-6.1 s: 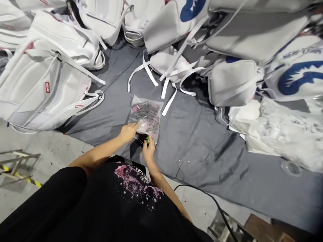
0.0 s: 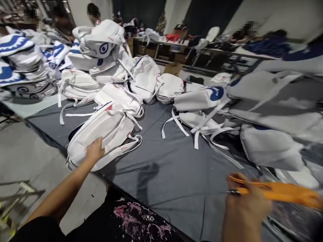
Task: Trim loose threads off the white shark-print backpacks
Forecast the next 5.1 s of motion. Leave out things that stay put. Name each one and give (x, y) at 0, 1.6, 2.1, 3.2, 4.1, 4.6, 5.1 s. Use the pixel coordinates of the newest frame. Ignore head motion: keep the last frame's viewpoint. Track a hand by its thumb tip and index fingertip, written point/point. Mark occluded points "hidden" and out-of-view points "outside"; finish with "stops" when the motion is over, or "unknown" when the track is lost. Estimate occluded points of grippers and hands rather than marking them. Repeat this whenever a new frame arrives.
orange air blow gun: hidden (188, 153) (167, 161) hidden (260, 208) hidden hidden
white shark-print backpack: (101, 136) hidden (150, 145) (169, 158) (295, 209) (295, 209) (203, 179)

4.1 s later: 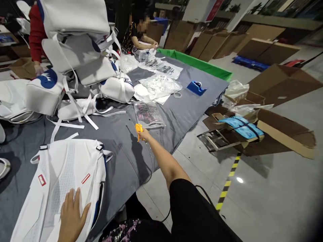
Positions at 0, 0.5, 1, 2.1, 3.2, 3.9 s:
orange air blow gun: (139, 130) hidden hidden (122, 208) (124, 208) outside
white shark-print backpack: (63, 188) (63, 188) outside (25, 222) outside outside

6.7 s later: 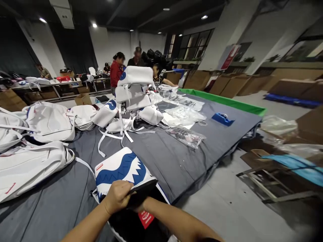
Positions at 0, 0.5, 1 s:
white shark-print backpack: (126, 185) (125, 186) (139, 178)
left hand: (133, 191)/(134, 193) (134, 187)/(134, 191) (136, 167)/(135, 171)

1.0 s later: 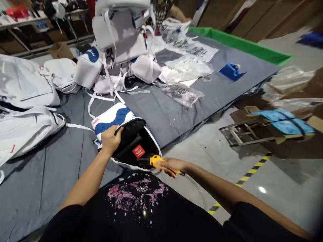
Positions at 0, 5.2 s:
white shark-print backpack: (124, 136) (130, 86)
left hand: (120, 128)/(120, 131) (56, 86)/(54, 87)

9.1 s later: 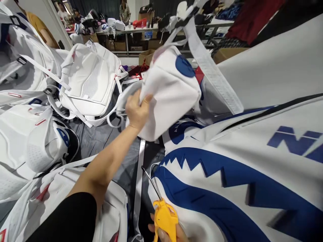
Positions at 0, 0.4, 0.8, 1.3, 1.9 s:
white shark-print backpack: (76, 205) (76, 205) outside (74, 237) outside
white shark-print backpack: (167, 94) (172, 104) (164, 100) stops
left hand: (151, 97)/(147, 92) (154, 125)/(152, 107) outside outside outside

